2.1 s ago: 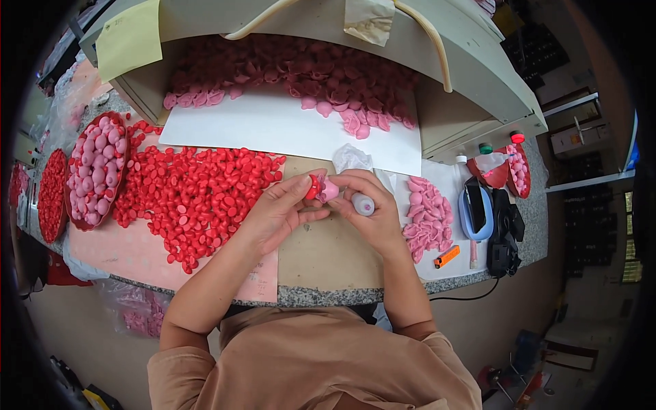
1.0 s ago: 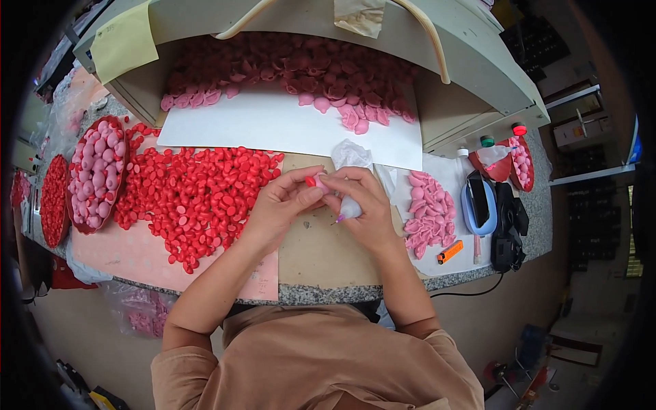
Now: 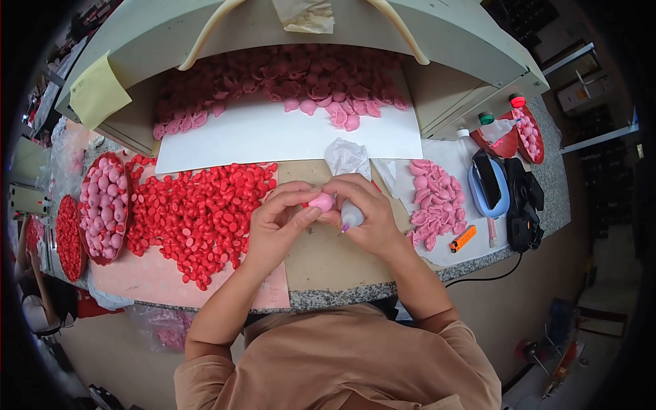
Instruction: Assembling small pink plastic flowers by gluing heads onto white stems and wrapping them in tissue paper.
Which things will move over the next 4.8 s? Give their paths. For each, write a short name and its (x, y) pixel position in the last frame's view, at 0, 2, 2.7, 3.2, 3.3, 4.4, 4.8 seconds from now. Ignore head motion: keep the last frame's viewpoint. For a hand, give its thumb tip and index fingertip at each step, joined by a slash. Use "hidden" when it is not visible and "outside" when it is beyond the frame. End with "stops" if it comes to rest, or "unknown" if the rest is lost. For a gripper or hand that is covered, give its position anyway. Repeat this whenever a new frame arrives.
small glue bottle with needle tip: (352, 215) hidden (358, 207) (348, 211) (348, 213) (348, 216) (354, 200)
left hand: (314, 216)/(316, 195) (291, 211)/(296, 195) (291, 210)/(295, 195) (298, 211)/(299, 195) (299, 212)/(300, 197) (299, 214)/(299, 198) (312, 210)/(311, 186)

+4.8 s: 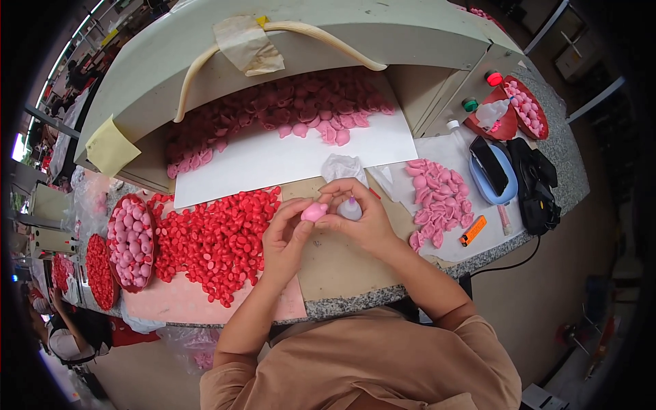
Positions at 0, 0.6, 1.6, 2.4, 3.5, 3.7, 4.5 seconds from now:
left hand: (312, 224)/(308, 202) (309, 217)/(307, 197) (312, 227)/(304, 207) (314, 229)/(306, 209) (320, 228)/(315, 205) (316, 226)/(315, 205) (312, 229)/(310, 215)

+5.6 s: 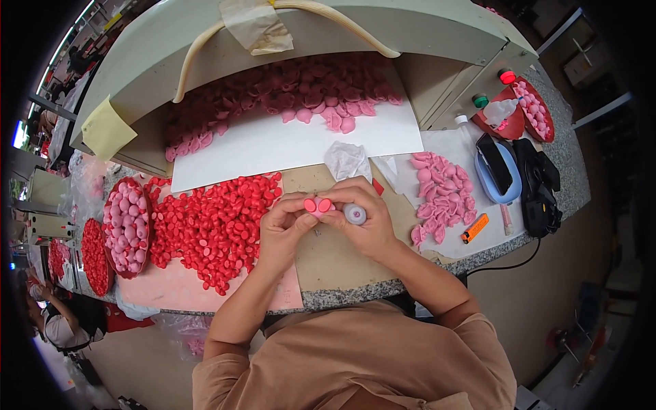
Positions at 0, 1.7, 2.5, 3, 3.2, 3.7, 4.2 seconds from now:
small glue bottle with needle tip: hidden (362, 189) (356, 195) (342, 202) (339, 202) (344, 194) (346, 190)
pink toy body with red feet: (317, 207) (248, 175) hidden hidden hidden hidden hidden
left hand: (313, 219)/(311, 203) (252, 187)/(240, 169) outside outside outside (287, 161)/(290, 155) (288, 118)/(288, 103)

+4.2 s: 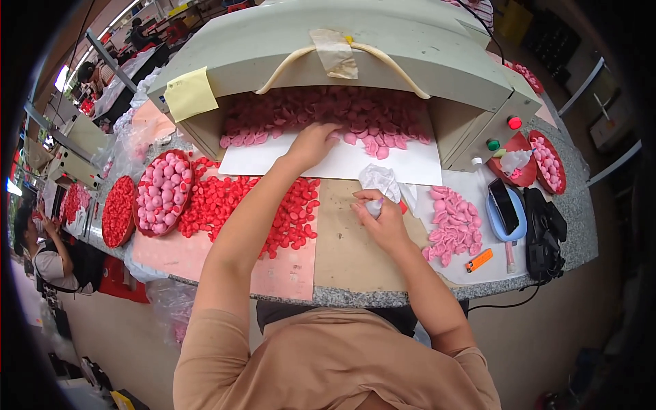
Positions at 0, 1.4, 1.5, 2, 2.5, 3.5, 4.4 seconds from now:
small glue bottle with needle tip: (373, 206) (351, 206) (351, 199) (345, 205) (365, 196) (350, 203) (349, 204)
pink plastic half shell: (334, 134) (301, 201) (306, 202) (309, 201) (313, 197) (317, 205) hidden
red plastic feet piece: hidden (320, 199) (321, 201) (321, 200) (337, 189) (326, 200) (327, 207)
left hand: (335, 138)/(337, 126) (311, 197)/(317, 197) (312, 197)/(318, 196) (312, 195)/(325, 192) (311, 199)/(310, 179) (313, 201)/(318, 187) (314, 198)/(321, 187)
right hand: (354, 209)/(359, 199) (327, 208)/(330, 196) (327, 207)/(329, 197) (324, 206)/(324, 197) (337, 197)/(336, 185) (326, 207)/(325, 196) (326, 209)/(324, 201)

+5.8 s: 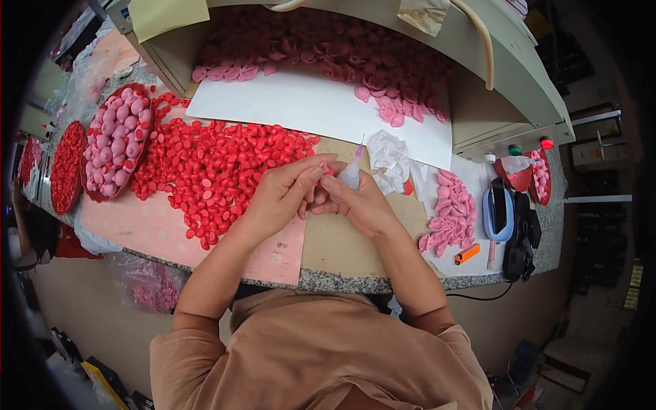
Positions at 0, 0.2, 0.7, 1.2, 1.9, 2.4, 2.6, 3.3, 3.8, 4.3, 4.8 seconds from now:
small glue bottle with needle tip: (350, 175) (351, 177) (352, 173) (356, 174) (348, 176) (339, 175) (327, 179) (391, 154) (385, 166) (378, 169) (376, 170)
pink plastic half shell: (323, 168) (322, 168) (323, 168) (326, 172) (318, 164) (311, 159) (299, 154) (314, 154) (321, 167) stops
red plastic feet piece: (328, 172) (329, 171) (331, 169) (337, 171) (330, 171) (319, 166) (315, 164) (300, 156) (310, 165) stops
left hand: (318, 170)/(332, 160) (317, 171)/(329, 162) (318, 175)/(331, 164) (320, 173)/(340, 164) (315, 166)/(330, 162) (302, 179)/(305, 137) (292, 162)/(297, 134) (292, 148)/(312, 135) (300, 155)/(325, 155) stops
right hand: (326, 176)/(315, 174) (326, 178)/(318, 174) (329, 176)/(322, 174) (331, 175)/(324, 176) (324, 175)/(318, 172) (331, 160)/(317, 166) (321, 164)/(298, 171) (389, 160)/(386, 148) (377, 169)/(385, 162) (367, 172)/(379, 165) (364, 174)/(377, 166)

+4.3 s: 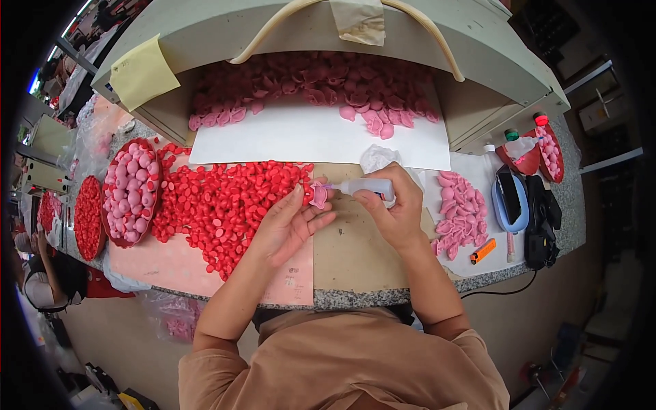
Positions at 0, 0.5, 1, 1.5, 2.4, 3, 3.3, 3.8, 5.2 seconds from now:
pink plastic half shell: (319, 195) (320, 195) (319, 195) (319, 196) (317, 195) (314, 191) (314, 190) (314, 188) (305, 179)
left hand: (296, 186)/(322, 182) (297, 184)/(323, 183) (296, 185)/(323, 183) (296, 185)/(322, 185) (294, 185)/(321, 185) (293, 187)/(316, 181) (293, 188)/(312, 179) (293, 187)/(310, 179) (288, 186)/(299, 165)
right hand: (357, 193)/(368, 184) (354, 196)/(367, 185) (352, 196)/(365, 185) (351, 197)/(367, 184) (351, 197)/(367, 183) (348, 201)/(366, 184) (346, 205)/(366, 184) stops

